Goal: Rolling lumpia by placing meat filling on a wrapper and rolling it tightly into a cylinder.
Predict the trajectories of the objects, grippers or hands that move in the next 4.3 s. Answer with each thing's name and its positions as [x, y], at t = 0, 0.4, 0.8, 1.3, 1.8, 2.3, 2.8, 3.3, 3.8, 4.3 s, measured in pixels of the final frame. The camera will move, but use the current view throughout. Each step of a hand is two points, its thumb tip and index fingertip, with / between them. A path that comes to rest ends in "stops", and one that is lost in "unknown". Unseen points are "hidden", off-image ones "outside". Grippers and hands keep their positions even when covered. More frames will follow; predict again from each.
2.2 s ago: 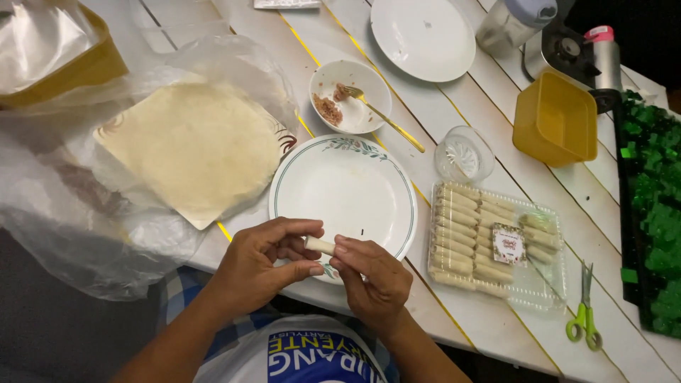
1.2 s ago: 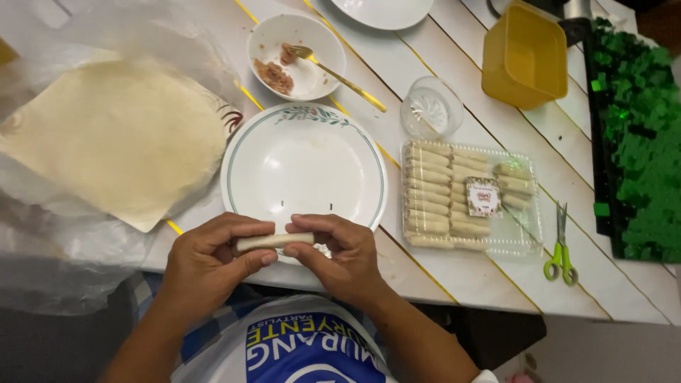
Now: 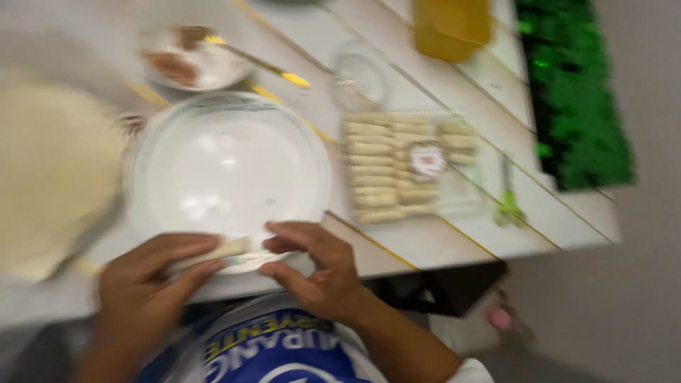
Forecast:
rolled lumpia: [211, 254] [209, 250] [213, 249] [224, 249] [210, 248] [219, 251] [204, 263] stops
green-handled scissors: [508, 198] [508, 198] [513, 194] [511, 196] [508, 201] [534, 238] [283, 288] [261, 294] stops
left hand: [218, 267]/[217, 246] [213, 265]/[214, 241] [218, 259]/[218, 238] [229, 253]/[225, 234] [223, 259]/[218, 238] [226, 265]/[221, 245] [215, 277]/[206, 257] [214, 273]/[209, 254] stops
right hand: [261, 269]/[272, 228] [464, 225]/[468, 223] [515, 212]/[530, 205] [509, 217]/[518, 210] [505, 222]/[520, 208] [505, 246]/[518, 237] [295, 340]/[273, 299] [280, 347]/[255, 304] [275, 344]/[256, 303] [275, 341]/[258, 304]

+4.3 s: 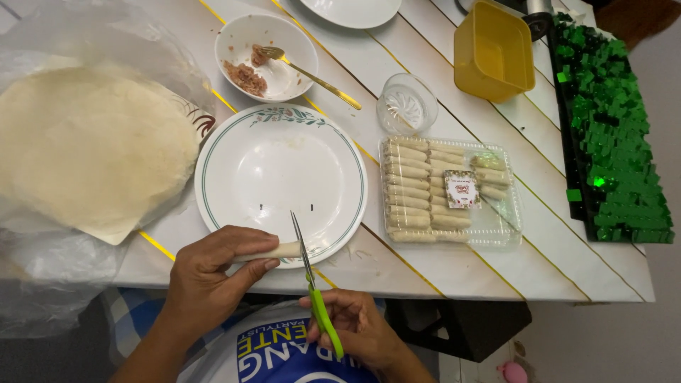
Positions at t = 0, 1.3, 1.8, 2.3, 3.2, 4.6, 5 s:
rolled lumpia: [268, 253] [286, 263] [297, 260] [295, 256] [275, 252] [290, 260] [286, 256]
green-handled scissors: [314, 289] [371, 257] [556, 266] [545, 246] stops
left hand: [276, 264]/[276, 243] [272, 271]/[285, 262] [288, 266]/[295, 261] [287, 270]/[292, 256] [263, 262]/[270, 251] [277, 268]/[285, 258] [274, 265]/[281, 253]
right hand: [315, 339]/[300, 303] [354, 285]/[370, 242] [536, 284]/[547, 280] [543, 265]/[551, 267] [389, 127]/[403, 127] [291, 281]/[293, 247] [290, 273]/[293, 245]

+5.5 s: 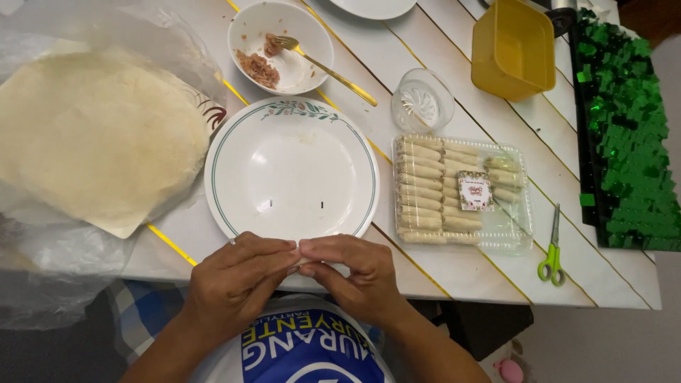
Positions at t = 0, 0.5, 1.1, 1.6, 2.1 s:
rolled lumpia: [298, 260] [290, 259] [299, 261] [354, 266] [414, 285]
left hand: [291, 264]/[298, 254] [293, 266]/[293, 243] [293, 272]/[301, 252] [342, 277]/[350, 255] [407, 293]/[411, 278]
right hand: [301, 271]/[303, 250] [300, 278]/[310, 235] [309, 270]/[312, 256] [369, 272]/[373, 259] [424, 296]/[430, 281]

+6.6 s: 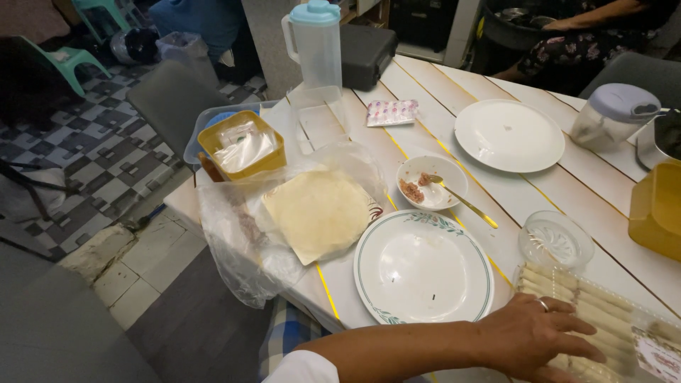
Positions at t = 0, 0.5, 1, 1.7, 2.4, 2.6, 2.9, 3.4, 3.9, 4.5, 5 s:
clear plastic clamshell container: [606, 330] [586, 327] [637, 355] [644, 362] [645, 360] [646, 360] [647, 359] [648, 359] [647, 359] [646, 360] [628, 360]
left hand: outside/[599, 355] [562, 372]/[571, 335] outside/[621, 355] outside/[630, 354] outside/[630, 352] outside/[630, 352] outside/[629, 352] outside/[630, 350] outside/[629, 351] outside/[624, 357] outside/[601, 380]

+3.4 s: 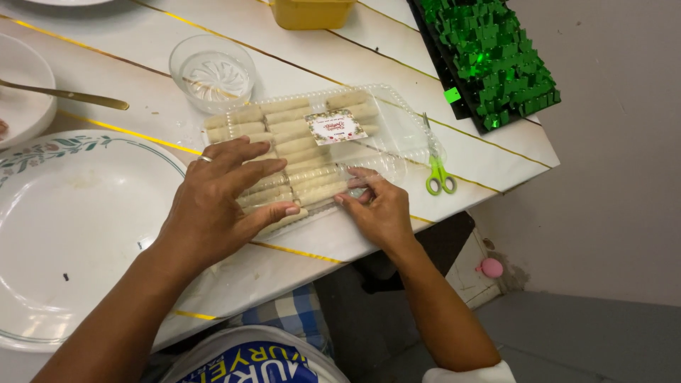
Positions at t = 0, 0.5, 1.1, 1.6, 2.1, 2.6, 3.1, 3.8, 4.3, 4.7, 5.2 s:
clear plastic clamshell container: [313, 148] [312, 148] [312, 149] [309, 154] [311, 151] [313, 162] stops
left hand: [292, 211]/[282, 165] [293, 212]/[282, 165] [295, 217]/[283, 174] [292, 231]/[290, 200] [293, 230]/[292, 200] [287, 263]/[282, 228] [55, 372]/[3, 361] outside outside outside unknown
right hand: [338, 197]/[347, 174] [344, 195]/[351, 171] [379, 194]/[380, 178] [400, 203]/[404, 192] [407, 191]/[421, 180] [409, 197]/[434, 183] [408, 198]/[426, 188] [351, 222]/[372, 206] [90, 336]/[84, 297] [68, 351]/[54, 318] outside

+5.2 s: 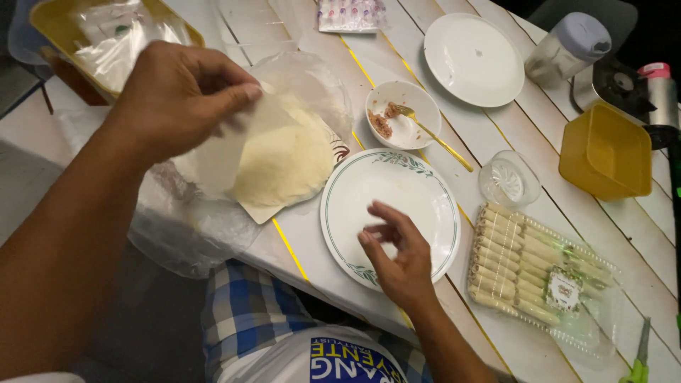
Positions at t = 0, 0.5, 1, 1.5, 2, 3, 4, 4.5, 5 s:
thin lumpia wrapper: [232, 144] [308, 192] [344, 203] [367, 236] [372, 227] [380, 219] stops
left hand: [255, 96]/[256, 93] [321, 151]/[320, 154] [352, 173]/[352, 175] [366, 209]/[367, 209] [379, 198]/[380, 196] [379, 197]/[385, 179] [373, 190]/[382, 175] [370, 189]/[378, 175] [368, 193]/[380, 172]
right hand: [361, 235]/[372, 204] [356, 195]/[347, 190] [388, 207]/[384, 208] [404, 230]/[401, 232] [419, 218]/[416, 217] [424, 211]/[420, 210] stops

